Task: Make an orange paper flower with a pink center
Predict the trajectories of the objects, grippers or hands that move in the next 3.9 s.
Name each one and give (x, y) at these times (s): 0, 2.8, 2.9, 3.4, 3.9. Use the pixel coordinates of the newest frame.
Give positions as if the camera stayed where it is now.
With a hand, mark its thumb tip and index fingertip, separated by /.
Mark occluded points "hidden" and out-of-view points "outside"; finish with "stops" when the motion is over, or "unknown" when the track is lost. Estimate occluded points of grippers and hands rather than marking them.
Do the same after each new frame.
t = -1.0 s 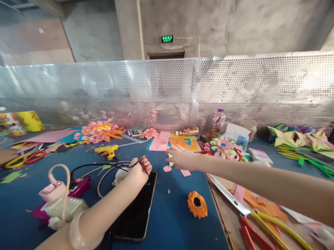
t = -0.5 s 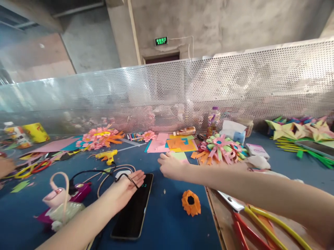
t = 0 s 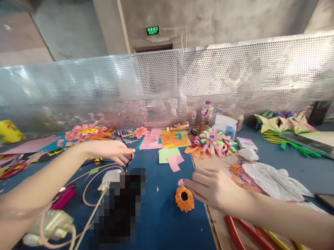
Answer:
orange paper flower: (184, 199) (187, 198) (187, 198) (187, 197) (186, 190)
small pink paper circle: (182, 183) (185, 193) (185, 193) (185, 191) (183, 183)
thin black power cord: (119, 162) (132, 162) stops
left hand: (133, 148)/(131, 147) (178, 203)/(181, 184) (178, 203)/(182, 185) (179, 202)/(180, 185) (176, 183)/(178, 183)
right hand: (188, 186)/(187, 186) (199, 197)/(190, 192) (199, 200)/(188, 193) (202, 192)/(190, 175) (196, 187)/(188, 177)

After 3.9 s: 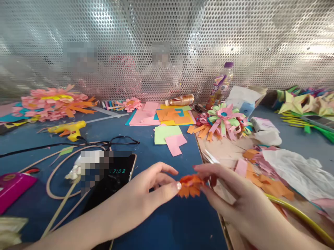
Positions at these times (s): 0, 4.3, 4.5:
orange paper flower: (190, 186) (195, 198) (202, 199)
small pink paper circle: (189, 179) (193, 198) (201, 201)
left hand: (177, 181)/(179, 176) (186, 198)/(196, 205) (188, 203)/(196, 208)

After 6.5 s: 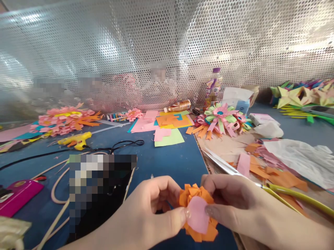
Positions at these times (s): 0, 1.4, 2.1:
orange paper flower: (198, 213) (187, 195) (186, 194)
small pink paper circle: (198, 214) (186, 195) (186, 194)
left hand: (191, 210)/(185, 207) (182, 192)/(174, 194) (182, 191)/(175, 193)
right hand: (197, 204)/(209, 210) (207, 175)/(203, 184) (206, 174)/(201, 183)

